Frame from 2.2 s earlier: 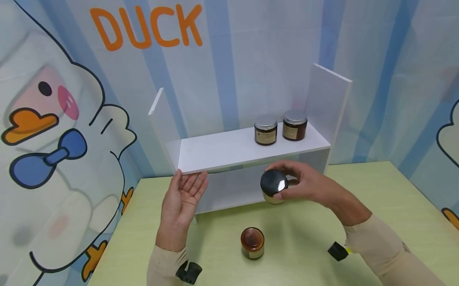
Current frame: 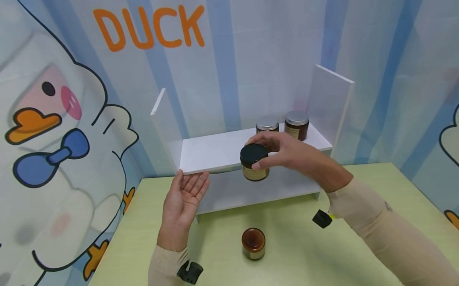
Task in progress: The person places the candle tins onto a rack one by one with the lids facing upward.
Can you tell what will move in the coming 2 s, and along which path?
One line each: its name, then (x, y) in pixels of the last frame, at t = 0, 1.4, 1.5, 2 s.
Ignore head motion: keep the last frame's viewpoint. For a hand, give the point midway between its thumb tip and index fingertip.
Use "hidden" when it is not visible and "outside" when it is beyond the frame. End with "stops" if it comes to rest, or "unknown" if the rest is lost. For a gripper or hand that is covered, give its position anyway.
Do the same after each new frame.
amber candle jar with black lid: (255, 162) (242, 146) (242, 143) (239, 136)
right hand: (249, 157) (238, 140) (237, 138) (233, 132)

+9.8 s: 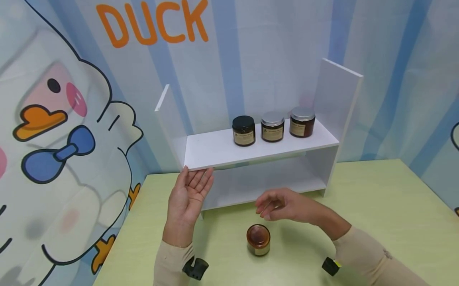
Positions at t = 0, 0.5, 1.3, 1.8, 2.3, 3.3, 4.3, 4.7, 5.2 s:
right hand: (257, 207) (256, 213) (254, 219) (251, 226) (251, 231) (250, 232) (252, 232) (255, 230) (258, 228)

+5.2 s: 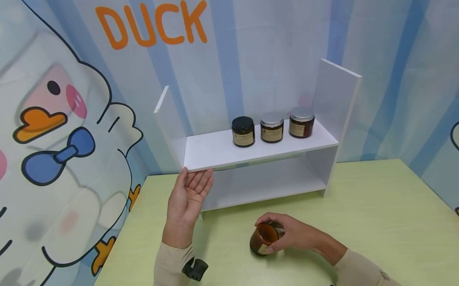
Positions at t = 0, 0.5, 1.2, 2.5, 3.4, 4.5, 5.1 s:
amber candle jar with black lid: (264, 239) (266, 238) (267, 238) (269, 237) (268, 236) (269, 233) (270, 232)

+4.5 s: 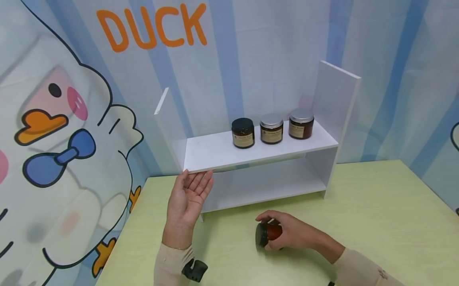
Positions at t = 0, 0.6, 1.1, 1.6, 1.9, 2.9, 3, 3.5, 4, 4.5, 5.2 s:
amber candle jar with black lid: (269, 234) (271, 234) (271, 234) (272, 234) (272, 235) (274, 239) (274, 239) (274, 239) (274, 238) (273, 228) (276, 208)
right hand: (258, 225) (260, 225) (262, 224) (263, 224) (264, 225) (267, 230) (267, 229) (268, 228) (267, 226) (267, 218) (270, 200)

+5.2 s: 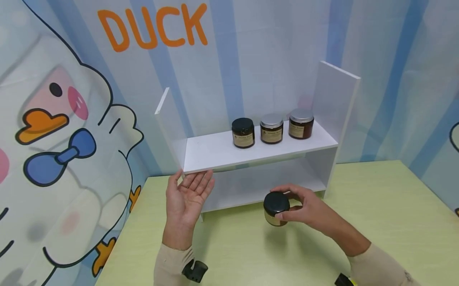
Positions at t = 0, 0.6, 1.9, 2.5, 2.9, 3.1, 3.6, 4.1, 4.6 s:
amber candle jar with black lid: (276, 208) (277, 196) (269, 173) (259, 161) (254, 154) (251, 151) (246, 146) (239, 138) (231, 137)
right hand: (270, 199) (270, 188) (264, 165) (255, 154) (250, 148) (248, 146) (242, 140) (236, 133) (228, 132)

